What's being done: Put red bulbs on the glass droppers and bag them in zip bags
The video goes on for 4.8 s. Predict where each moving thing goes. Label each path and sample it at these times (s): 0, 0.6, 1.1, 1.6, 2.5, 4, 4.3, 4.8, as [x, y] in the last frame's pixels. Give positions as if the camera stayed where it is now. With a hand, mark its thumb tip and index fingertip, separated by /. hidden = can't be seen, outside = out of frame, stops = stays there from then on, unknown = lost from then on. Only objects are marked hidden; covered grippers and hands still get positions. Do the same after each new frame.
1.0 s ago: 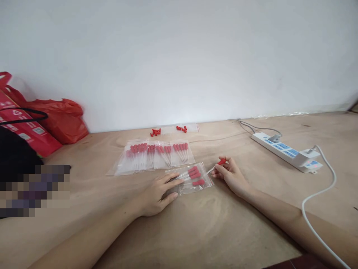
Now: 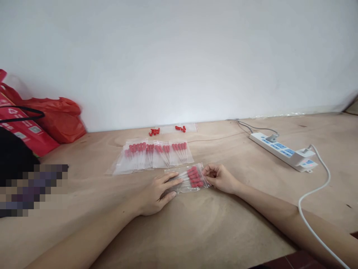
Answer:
clear zip bag of red-bulb droppers: [187, 179] [188, 181] [210, 177] [209, 153] [204, 152] stops
left hand: [173, 193]/[183, 181] [172, 195]/[184, 183] [180, 190]/[188, 176] [193, 173]/[196, 163] [197, 162]/[198, 159] [197, 162]/[195, 161] stops
right hand: [200, 180]/[204, 180] [204, 174]/[202, 170] [219, 163]/[219, 165] [221, 154]/[222, 152] [215, 158]/[210, 158] [202, 161]/[201, 161] [201, 161]/[200, 161] [207, 159]/[204, 160]

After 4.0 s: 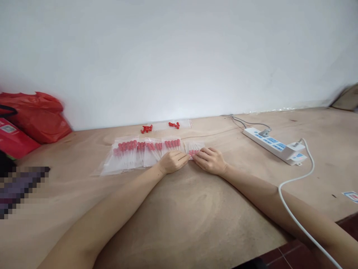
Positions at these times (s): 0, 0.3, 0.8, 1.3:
right hand: [195, 159]/[194, 158] [194, 159]/[193, 159] [200, 157]/[198, 157] [207, 157]/[212, 158]

